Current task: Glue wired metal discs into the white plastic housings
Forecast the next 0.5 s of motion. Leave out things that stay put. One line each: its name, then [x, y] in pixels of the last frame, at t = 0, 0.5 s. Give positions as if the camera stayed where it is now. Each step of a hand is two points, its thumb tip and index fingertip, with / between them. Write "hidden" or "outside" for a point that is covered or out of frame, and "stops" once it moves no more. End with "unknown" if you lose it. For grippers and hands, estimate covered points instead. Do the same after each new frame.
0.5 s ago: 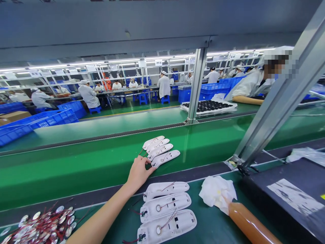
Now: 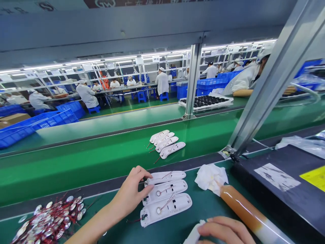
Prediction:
left hand: [150, 182]/[152, 178] [150, 184]/[154, 188]

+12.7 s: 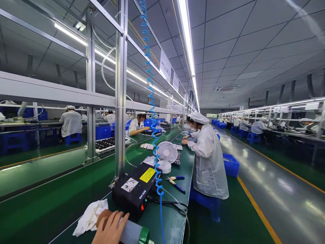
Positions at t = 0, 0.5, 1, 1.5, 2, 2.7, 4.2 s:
glue syringe with green cap: [121, 211] [122, 196] [128, 184] [142, 187] [115, 197] [89, 228] [87, 230]
left hand: [115, 238]/[129, 215] [118, 207]/[120, 191] [95, 207]/[98, 192] outside/[53, 229] outside outside outside

